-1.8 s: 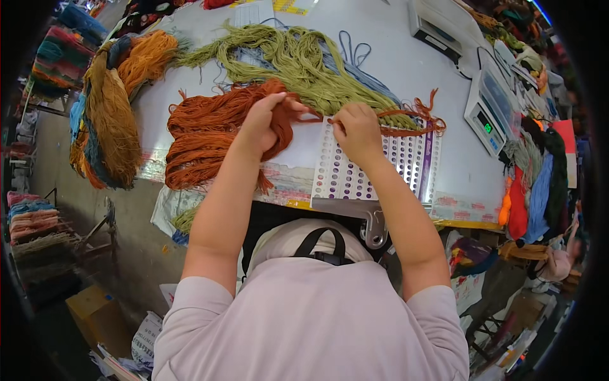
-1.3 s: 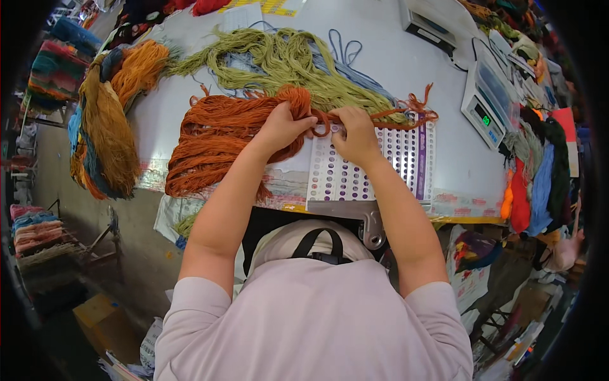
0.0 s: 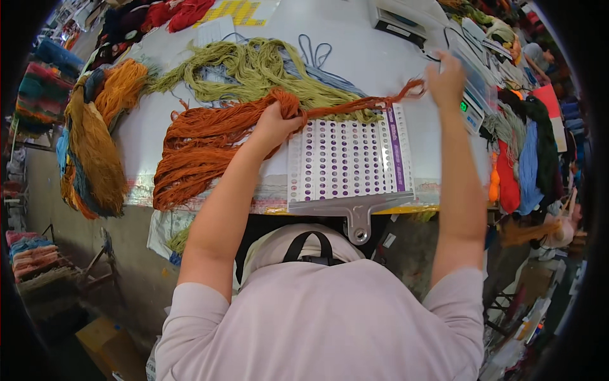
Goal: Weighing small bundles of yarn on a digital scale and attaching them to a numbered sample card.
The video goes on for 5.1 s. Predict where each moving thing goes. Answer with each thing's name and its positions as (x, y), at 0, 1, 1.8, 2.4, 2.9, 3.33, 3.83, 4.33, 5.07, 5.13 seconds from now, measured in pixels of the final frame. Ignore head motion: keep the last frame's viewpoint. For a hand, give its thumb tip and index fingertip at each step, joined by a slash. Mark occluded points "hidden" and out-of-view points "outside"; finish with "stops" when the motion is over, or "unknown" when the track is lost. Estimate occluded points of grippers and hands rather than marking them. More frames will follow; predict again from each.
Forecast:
large rust-orange yarn skein: (209, 145) (196, 147) (203, 158) (224, 155) (188, 153) (143, 146) (215, 123) stops
small rust-orange yarn bundle: (362, 104) (245, 121) (208, 74) stops
small rust-orange yarn bundle: hidden hidden hidden (275, 134) (381, 131) (452, 164) (511, 128) (514, 55) (465, 79) (465, 78)
left hand: (303, 120)/(294, 116) (173, 115)/(170, 120) (250, 115)/(280, 112) (256, 139)/(269, 107) (115, 130)/(113, 139) (63, 142)/(64, 147) (285, 116)/(298, 115) (301, 110)/(306, 103) (298, 104)/(304, 100) (286, 99)/(291, 95)
right hand: (426, 63)/(431, 56) (305, 126)/(307, 120) (261, 140)/(262, 137) (283, 135)/(279, 135) (452, 121)/(451, 127) (510, 169)/(508, 167) (560, 90)/(554, 87) unknown

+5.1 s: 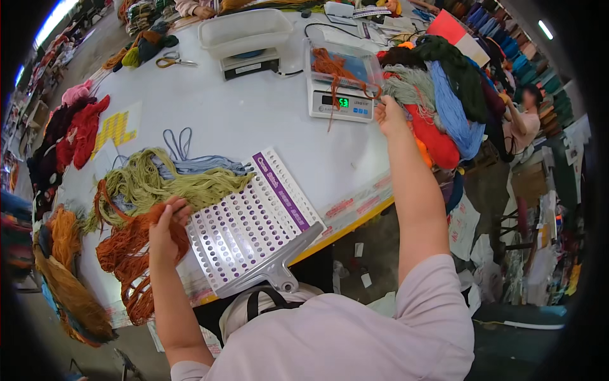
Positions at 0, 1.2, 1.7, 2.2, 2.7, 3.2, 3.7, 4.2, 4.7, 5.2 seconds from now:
large rust-orange yarn skein: (131, 252) (140, 270) (133, 277) (132, 280) (122, 274) (141, 259) (140, 256) (131, 256) (141, 254) (142, 259)
small rust-orange yarn bundle: (335, 70) (224, 226) (197, 248) (193, 254) (381, 150) (274, 195) (269, 196) (254, 202) (248, 208) (170, 229)
left hand: (169, 207)/(173, 199) (169, 242)/(189, 219) (154, 248)/(169, 228) (148, 248)/(165, 231) (65, 278)/(59, 260) (192, 221)/(196, 218) (200, 214)/(200, 221) (140, 218)/(143, 219) (199, 222)/(199, 219) (129, 235)/(128, 241)
right hand: (381, 95)/(378, 102) (188, 247)/(187, 244) (180, 252)/(180, 250) (179, 250)/(178, 250) (468, 94)/(465, 98) (209, 200)/(212, 203) (208, 212)/(209, 210) (214, 213)/(214, 208) (210, 213)/(203, 199) (210, 211)/(212, 206)

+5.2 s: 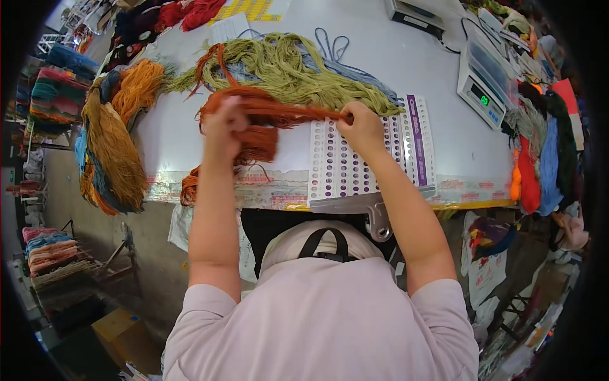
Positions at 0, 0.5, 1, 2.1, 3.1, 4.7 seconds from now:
large rust-orange yarn skein: (243, 131) (226, 139) (195, 128) (242, 129) (202, 142) (215, 139)
small rust-orange yarn bundle: (300, 114) (280, 116) (229, 91) (211, 77) stops
small rust-orange yarn bundle: hidden hidden hidden (307, 127) (443, 137) (497, 77)
left hand: (242, 100)/(236, 105) (201, 112)/(197, 115) (150, 61)/(155, 64) (279, 132)/(306, 100) (103, 137)/(101, 149) (221, 162)/(218, 149)
right hand: (342, 122)/(345, 118) (348, 116)/(350, 111) (339, 122)/(343, 112) (308, 136)/(306, 136) (516, 143)/(515, 142) (517, 91)/(517, 95)

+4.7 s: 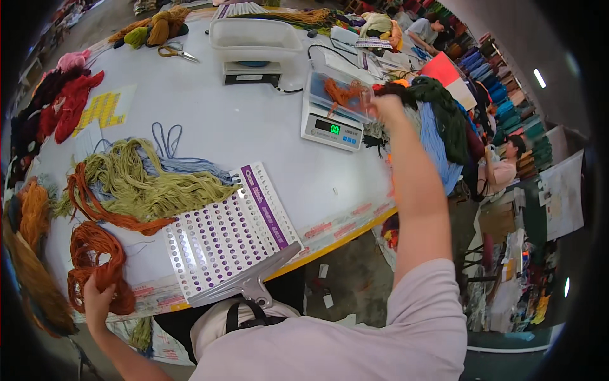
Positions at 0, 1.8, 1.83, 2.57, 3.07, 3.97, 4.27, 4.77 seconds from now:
large rust-orange yarn skein: (98, 265) (113, 257) (112, 257) (113, 257) (107, 265) (114, 266) (115, 265) (86, 255)
small rust-orange yarn bundle: (344, 94) (271, 203) (270, 203) (260, 209) (256, 231) (143, 227) (140, 224) (111, 210)
left hand: (110, 285)/(104, 273) (181, 228)/(183, 220) (183, 227)/(184, 220) (181, 215)/(181, 219) (130, 206)/(137, 203) (94, 228)/(92, 232) (88, 224)/(86, 229) (48, 188)/(52, 186)
right hand: (370, 98)/(372, 102) (201, 208)/(201, 212) (196, 211)/(198, 215) (197, 221)/(194, 214) (198, 213)/(200, 208) (197, 209)/(198, 209) (199, 211)/(201, 205) (194, 216)/(194, 209)

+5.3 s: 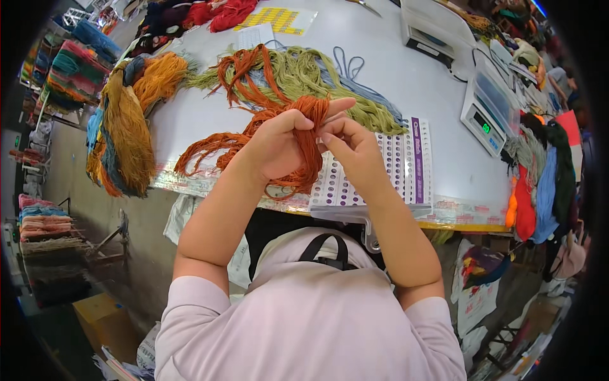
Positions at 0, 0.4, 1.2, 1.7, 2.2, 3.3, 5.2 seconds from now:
large rust-orange yarn skein: (285, 143) (293, 141) (284, 128) (240, 149) (183, 138) (222, 136) (241, 126)
small rust-orange yarn bundle: hidden hidden (328, 121) (446, 166) (482, 208) (489, 86) (543, 176)
left hand: (309, 118)/(346, 105) (299, 119)/(330, 98) (293, 133)/(322, 87) (132, 122)/(130, 132) (132, 89)/(135, 89) (263, 137)/(269, 148) (226, 95)/(239, 90)
right hand: (321, 141)/(322, 139) (333, 139)/(333, 136) (331, 135)/(326, 133) (509, 168)/(506, 164) (545, 194)/(541, 192) (527, 89)/(525, 89) unknown

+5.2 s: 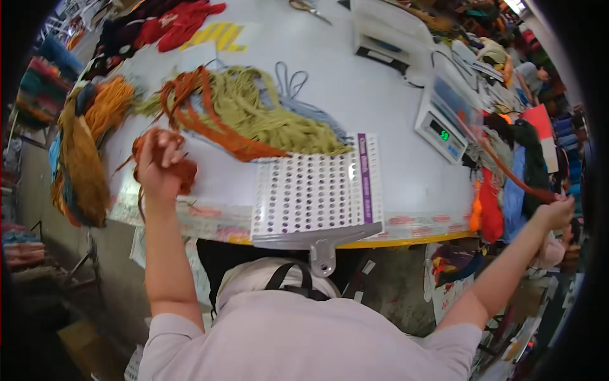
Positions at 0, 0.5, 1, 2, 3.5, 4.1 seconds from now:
large rust-orange yarn skein: (169, 167) (191, 168) (193, 167) (181, 166) (194, 166) (159, 160)
small rust-orange yarn bundle: (504, 171) (386, 182) (383, 179) (372, 203) (254, 154) (213, 123)
left hand: (153, 136)/(163, 130) (283, 166)/(285, 161) (291, 158)/(286, 160) (254, 136)/(257, 139) (195, 143)/(190, 147) (123, 76)/(125, 79)
right hand: (561, 189)/(557, 184) (313, 152)/(307, 157) (299, 157)/(301, 160) (307, 161)/(309, 148) (311, 153)/(312, 153) (297, 162)/(300, 151)

